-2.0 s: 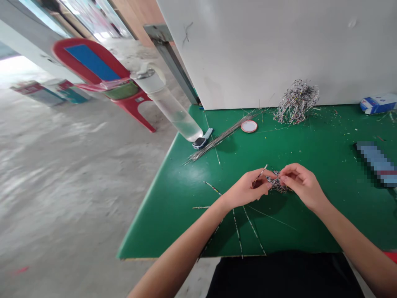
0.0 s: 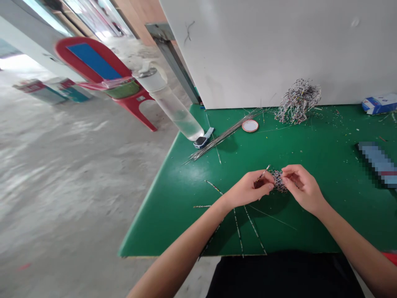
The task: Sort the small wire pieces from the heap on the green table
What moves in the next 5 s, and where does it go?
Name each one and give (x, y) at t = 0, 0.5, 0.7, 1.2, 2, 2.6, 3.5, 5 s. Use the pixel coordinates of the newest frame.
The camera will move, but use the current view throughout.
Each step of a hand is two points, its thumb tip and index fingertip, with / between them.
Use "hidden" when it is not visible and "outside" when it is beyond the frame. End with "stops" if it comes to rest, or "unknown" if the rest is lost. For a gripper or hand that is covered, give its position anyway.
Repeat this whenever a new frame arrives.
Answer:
right hand: (283, 178)/(280, 173) (281, 181)/(280, 177) (282, 181)/(281, 176) (282, 181)/(281, 177) (281, 180)/(278, 180) (280, 177)/(278, 183) (281, 181)/(283, 176) (278, 183)/(277, 187)

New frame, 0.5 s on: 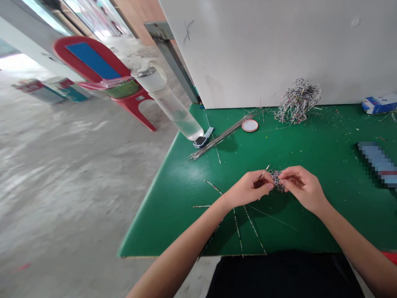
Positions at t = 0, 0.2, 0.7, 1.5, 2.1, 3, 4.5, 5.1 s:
right hand: (281, 181)/(280, 177) (282, 181)/(281, 176) (282, 181)/(281, 177) (280, 180)/(278, 180) (280, 177)/(278, 182) (281, 181)/(283, 176) (277, 183)/(277, 187) (283, 174)/(281, 178)

